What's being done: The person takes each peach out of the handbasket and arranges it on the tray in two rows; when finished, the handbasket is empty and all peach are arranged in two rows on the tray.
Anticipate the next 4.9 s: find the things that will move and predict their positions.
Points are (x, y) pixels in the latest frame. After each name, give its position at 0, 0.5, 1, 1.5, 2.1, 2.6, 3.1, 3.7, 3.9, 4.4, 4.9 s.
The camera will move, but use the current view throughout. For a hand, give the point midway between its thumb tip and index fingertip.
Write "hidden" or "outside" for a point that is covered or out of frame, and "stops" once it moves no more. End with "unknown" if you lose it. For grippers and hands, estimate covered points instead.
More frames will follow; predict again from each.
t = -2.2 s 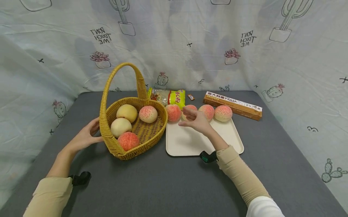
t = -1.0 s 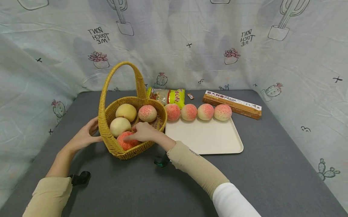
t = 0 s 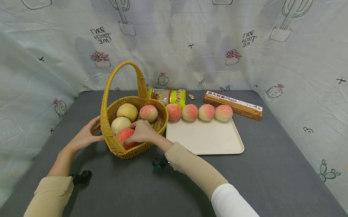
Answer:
deep red peach: (126, 138) (126, 134) (130, 131) (144, 122) (171, 115) (180, 116) (178, 128) (176, 131) (175, 132) stops
right hand: (123, 139) (121, 132) (128, 128) (144, 119) (172, 112) (180, 114) (176, 126) (172, 131) (172, 131) (172, 127) (160, 111)

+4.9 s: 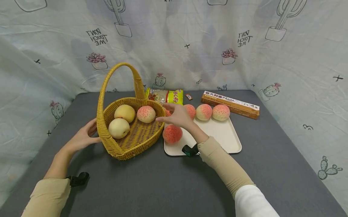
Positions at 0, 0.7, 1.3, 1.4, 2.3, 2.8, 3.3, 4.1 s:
pink speckled peach: (146, 115) (146, 115) (144, 114) (144, 115) (142, 117) (145, 112) (159, 110) (185, 122)
right hand: (158, 112) (143, 108) (142, 112) (142, 113) (140, 116) (142, 110) (157, 110) (185, 122)

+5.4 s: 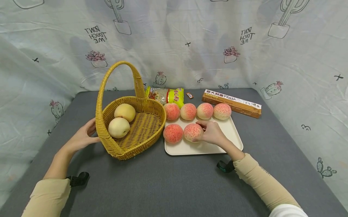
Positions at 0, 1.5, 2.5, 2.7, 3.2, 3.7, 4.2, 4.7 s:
cream peach with pink blush: (119, 127) (119, 127) (119, 127) (119, 128) (118, 131) (119, 135) (122, 135) (132, 123)
right hand: (192, 133) (148, 121) (112, 122) (111, 123) (113, 126) (113, 136) (120, 135) (132, 121)

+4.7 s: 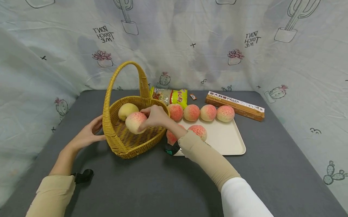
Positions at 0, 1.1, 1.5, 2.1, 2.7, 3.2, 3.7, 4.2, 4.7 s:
cream peach with pink blush: (136, 122) (177, 116) (191, 116) (215, 122) (216, 133) stops
right hand: (136, 121) (179, 117) (194, 117) (218, 121) (218, 133) (215, 128) (204, 114) (177, 108) (152, 95)

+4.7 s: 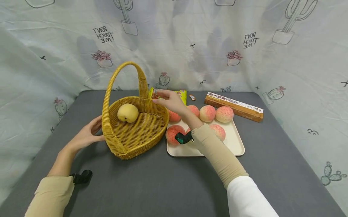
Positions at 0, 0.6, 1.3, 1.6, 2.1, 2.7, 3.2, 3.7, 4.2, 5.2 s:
yellow peach: (128, 113) (128, 113) (127, 113) (124, 115) (122, 117) (121, 112) (138, 104) (165, 117) (198, 126) (241, 127)
right hand: (152, 95) (129, 107) (129, 108) (126, 109) (120, 112) (119, 111) (137, 105) (168, 114) (202, 124) (245, 128)

